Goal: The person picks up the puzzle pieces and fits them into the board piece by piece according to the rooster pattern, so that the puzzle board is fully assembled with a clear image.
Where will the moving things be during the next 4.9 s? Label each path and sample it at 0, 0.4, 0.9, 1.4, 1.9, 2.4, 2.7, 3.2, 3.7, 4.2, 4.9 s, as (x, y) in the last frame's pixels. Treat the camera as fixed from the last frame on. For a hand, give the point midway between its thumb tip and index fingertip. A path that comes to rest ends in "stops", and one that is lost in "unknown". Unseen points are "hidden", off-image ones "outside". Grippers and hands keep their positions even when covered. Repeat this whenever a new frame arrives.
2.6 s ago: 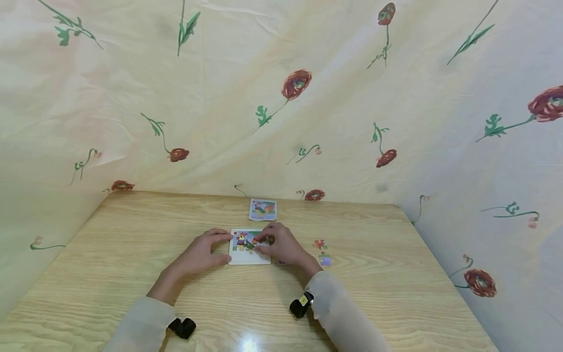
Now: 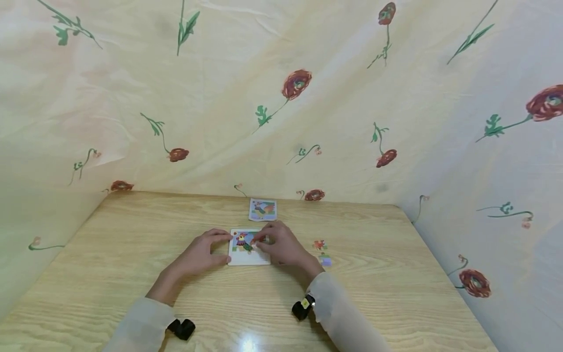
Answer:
orange-red puzzle piece: (319, 244) (319, 244) (319, 243) (319, 244) (319, 244) (319, 243) (316, 242) (306, 241) (295, 240) (285, 239) (273, 241)
right hand: (264, 244) (298, 239) (326, 241) (333, 243) (332, 244) (332, 244) (330, 244) (319, 242) (307, 241) (297, 241) (283, 243)

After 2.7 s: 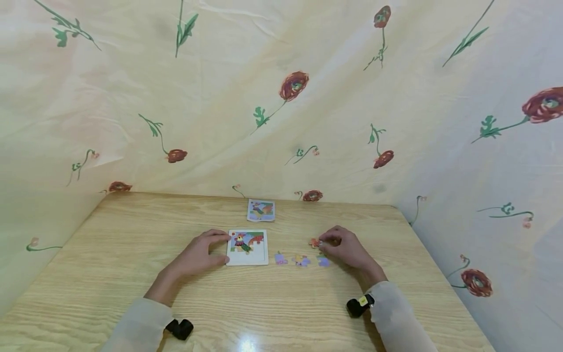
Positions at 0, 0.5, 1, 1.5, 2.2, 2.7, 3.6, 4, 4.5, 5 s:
orange-red puzzle piece: (314, 242) (304, 242) (293, 241) (282, 239) (270, 242) (264, 244) (258, 246) stops
right hand: (328, 244) (317, 243) (305, 242) (295, 242) (280, 244) (275, 246) (270, 247) (269, 247) (265, 246) (264, 247)

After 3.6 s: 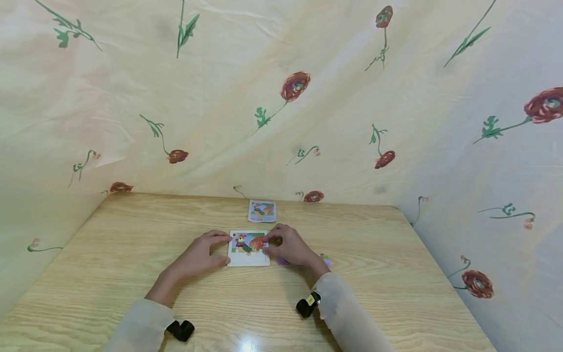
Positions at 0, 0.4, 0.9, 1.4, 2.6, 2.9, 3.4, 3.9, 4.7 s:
right hand: (271, 248) (270, 247) (267, 247) (265, 247) (265, 247) (265, 247) (264, 248) (265, 246) (289, 245)

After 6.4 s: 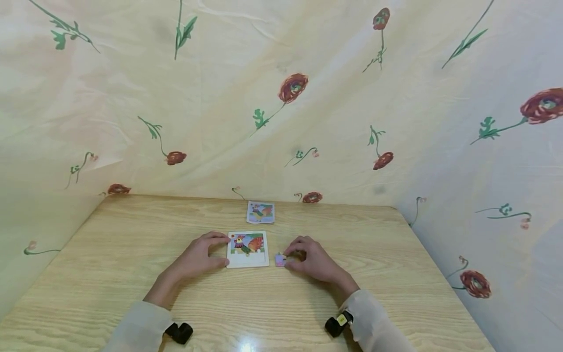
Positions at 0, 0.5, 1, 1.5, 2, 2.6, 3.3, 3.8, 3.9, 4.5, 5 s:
purple corner puzzle piece: (281, 260) (274, 256) (261, 256) (243, 257) (236, 259) stops
right hand: (293, 262) (286, 258) (273, 256) (256, 257) (250, 260) (248, 260) (245, 259) (245, 259) (245, 258) (292, 252) (315, 261)

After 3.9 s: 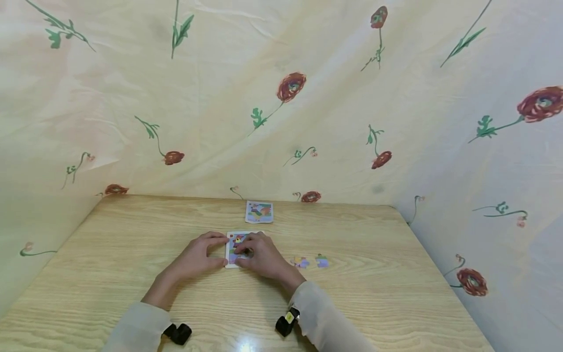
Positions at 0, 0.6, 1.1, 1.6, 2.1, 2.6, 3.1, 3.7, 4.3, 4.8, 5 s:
yellow and lavender puzzle piece: (300, 261) (300, 262) (301, 262) (300, 262) (299, 261) (290, 257) (271, 256) (254, 257) (248, 258) stops
right hand: (244, 258) (291, 252) (314, 261) (312, 263) (311, 263) (302, 259) (283, 258) (265, 260) (258, 260) stops

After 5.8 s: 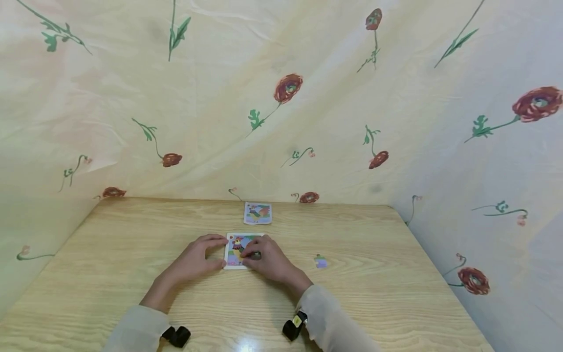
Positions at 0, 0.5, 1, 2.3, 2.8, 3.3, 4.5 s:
green and lavender puzzle piece: (321, 262) (321, 262) hidden (320, 262) (321, 262) (312, 255) (275, 254)
right hand: (250, 261) (266, 255) (309, 253) (332, 263) (332, 264) (324, 257) (287, 256)

